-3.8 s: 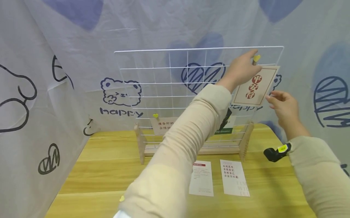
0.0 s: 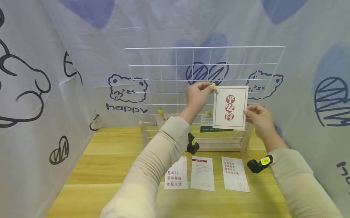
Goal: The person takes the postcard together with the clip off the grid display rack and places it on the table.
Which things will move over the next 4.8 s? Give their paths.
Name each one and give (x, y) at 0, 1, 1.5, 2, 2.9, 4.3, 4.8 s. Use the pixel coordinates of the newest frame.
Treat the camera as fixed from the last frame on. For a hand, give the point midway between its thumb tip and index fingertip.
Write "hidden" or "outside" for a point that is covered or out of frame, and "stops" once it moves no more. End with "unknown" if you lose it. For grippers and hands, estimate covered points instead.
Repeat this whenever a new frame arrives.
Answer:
white postcard with red emblem and border: (230, 107) (211, 122) (199, 132) (187, 143) (175, 156) (159, 168) (157, 170)
yellow heart clip: (214, 88) (180, 118) (164, 129) (151, 143) (136, 164) (124, 188) (121, 189)
left hand: (210, 87) (178, 116) (163, 127) (150, 141) (136, 161) (124, 184) (121, 185)
right hand: (239, 109) (219, 121) (207, 130) (196, 140) (184, 151) (166, 161) (165, 163)

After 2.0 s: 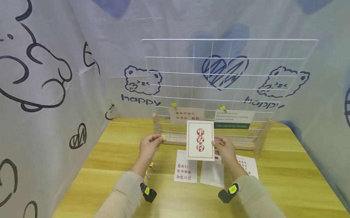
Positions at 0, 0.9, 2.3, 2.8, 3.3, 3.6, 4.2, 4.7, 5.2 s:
white postcard with red emblem and border: (200, 140) (186, 152) (169, 162) (167, 163) (167, 163) (166, 164) stops
yellow heart clip: (163, 137) (147, 157) (135, 177) (133, 178) (133, 181) (132, 182) stops
left hand: (162, 135) (148, 154) (136, 174) (133, 175) (132, 177) (132, 179) (132, 181) (131, 180) (130, 177)
right hand: (209, 138) (195, 148) (177, 156) (176, 158) (175, 158) (174, 158) (175, 159) (174, 160) (177, 158)

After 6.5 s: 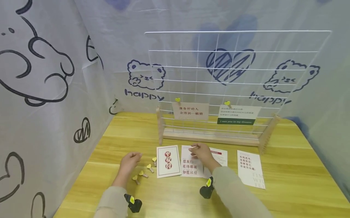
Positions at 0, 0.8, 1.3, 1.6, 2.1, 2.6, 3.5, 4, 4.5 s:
left hand: (142, 151) (155, 135) (163, 124) (166, 117) (170, 106) (176, 98) (179, 99) stops
right hand: (189, 145) (199, 134) (204, 129) (204, 125) (207, 118) (207, 114) (205, 112) stops

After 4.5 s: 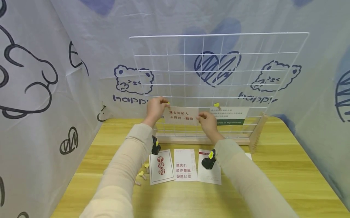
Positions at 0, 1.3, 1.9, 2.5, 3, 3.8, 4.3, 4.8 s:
pale postcard with two lines of red text: (182, 116) (178, 127) (180, 143) (182, 160) (185, 176) (190, 192) (192, 196) (191, 197)
yellow heart clip: (167, 105) (163, 111) (157, 132) (150, 152) (149, 167) (148, 184) (149, 188) (149, 188)
left hand: (169, 103) (162, 109) (154, 128) (148, 148) (146, 162) (147, 178) stops
right hand: (195, 115) (191, 124) (195, 140) (197, 155) (199, 169) (203, 184) (205, 189) (205, 190)

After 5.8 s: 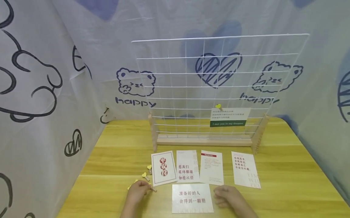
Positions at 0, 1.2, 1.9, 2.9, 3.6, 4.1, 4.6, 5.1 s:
left hand: (149, 181) (172, 144) (196, 123) (214, 107) (216, 106) (216, 107) (212, 107) (211, 107)
right hand: (212, 187) (229, 152) (237, 134) (244, 120) (243, 116) (243, 115) (242, 117) (241, 121)

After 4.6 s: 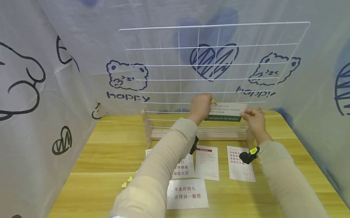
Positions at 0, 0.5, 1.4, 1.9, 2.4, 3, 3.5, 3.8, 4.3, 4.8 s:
white postcard with green band: (225, 112) (225, 115) (220, 130) (220, 140) (220, 152) (222, 167) (226, 179) (229, 186) (234, 195) (238, 201)
yellow heart clip: (214, 102) (211, 102) (197, 119) (189, 131) (180, 145) (168, 165) (158, 178) (154, 185) (148, 195) (145, 199)
left hand: (207, 102) (207, 102) (193, 119) (185, 130) (177, 143) (165, 162) (156, 175) (153, 182) (147, 192) (144, 196)
right hand: (238, 112) (237, 116) (233, 131) (233, 141) (233, 151) (236, 165) (239, 176) (240, 182) (246, 189) (251, 195)

